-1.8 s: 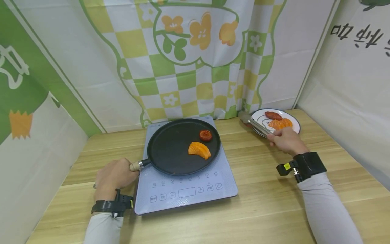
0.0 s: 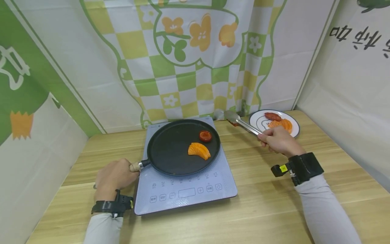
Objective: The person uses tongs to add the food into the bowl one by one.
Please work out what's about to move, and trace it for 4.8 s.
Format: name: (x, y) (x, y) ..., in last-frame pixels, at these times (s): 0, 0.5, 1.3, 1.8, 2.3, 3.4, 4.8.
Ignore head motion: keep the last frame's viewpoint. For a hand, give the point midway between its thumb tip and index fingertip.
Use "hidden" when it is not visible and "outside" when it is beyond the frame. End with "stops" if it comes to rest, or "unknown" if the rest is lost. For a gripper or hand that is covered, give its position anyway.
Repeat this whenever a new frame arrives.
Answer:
metal tongs with red handles: (254, 130) (252, 131) (247, 132) (244, 133) (241, 136) (232, 141) (222, 150)
red-brown chicken wing: (234, 123) (231, 122) (224, 124) (221, 125) (217, 128) (205, 134) (192, 147)
right hand: (252, 139) (250, 138) (246, 139) (243, 141) (240, 143) (233, 147) (225, 157)

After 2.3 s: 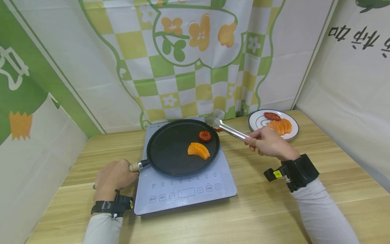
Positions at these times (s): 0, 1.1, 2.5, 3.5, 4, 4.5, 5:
metal tongs with red handles: (240, 136) (232, 141) (222, 150) (216, 161) stops
red-brown chicken wing: (216, 128) (204, 134) (191, 147) (184, 162) stops
right hand: (239, 142) (233, 147) (225, 157) (221, 167) stops

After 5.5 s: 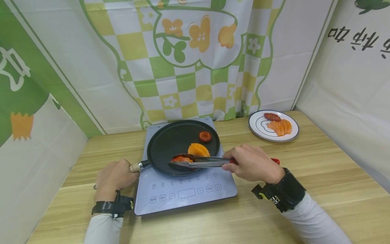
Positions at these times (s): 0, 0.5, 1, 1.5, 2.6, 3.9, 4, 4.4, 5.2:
metal tongs with red handles: (217, 161) (217, 161) (218, 160) (218, 159) (224, 148) (242, 140) (243, 139) (248, 137) (255, 133)
right hand: (219, 167) (220, 166) (221, 166) (220, 165) (224, 153) (239, 145) (241, 145) (245, 143) (253, 137)

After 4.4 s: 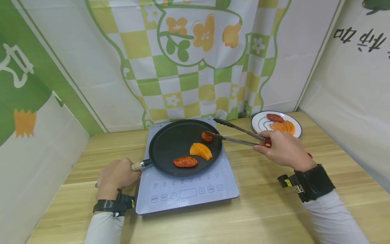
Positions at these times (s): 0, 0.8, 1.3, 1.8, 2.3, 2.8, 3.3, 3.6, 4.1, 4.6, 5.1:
metal tongs with red handles: (250, 138) (258, 134) (266, 132) (271, 132) (280, 131) (290, 133) (294, 134) (295, 135) (297, 135) (297, 137) (296, 138)
right hand: (248, 144) (256, 138) (262, 135) (267, 138) (276, 138) (285, 140) (289, 140) (293, 144) (297, 145) (296, 146) (294, 150)

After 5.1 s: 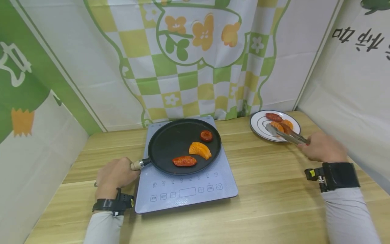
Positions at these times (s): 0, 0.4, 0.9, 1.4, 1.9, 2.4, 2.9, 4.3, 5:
metal tongs with red handles: (294, 138) (288, 137) (291, 138) (288, 136) (288, 135) (286, 136) stops
orange salmon slice: (277, 127) (273, 127) (270, 126) (266, 125) (264, 126) (262, 128) (261, 128) stops
right hand: (293, 149) (285, 147) (290, 149) (285, 143) (285, 141) (285, 143) stops

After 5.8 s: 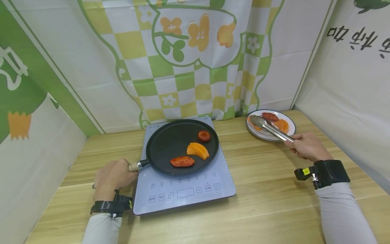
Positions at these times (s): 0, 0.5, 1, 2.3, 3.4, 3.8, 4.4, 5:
metal tongs with red handles: (279, 134) (279, 133) (278, 133) (274, 132) (271, 132) (270, 131) (266, 132) (263, 132)
orange salmon slice: (255, 124) (254, 124) (253, 123) (247, 121) (244, 122) (242, 122) (239, 122) (235, 122)
right hand: (279, 142) (279, 141) (277, 141) (272, 139) (270, 140) (269, 140) (265, 138) (262, 138)

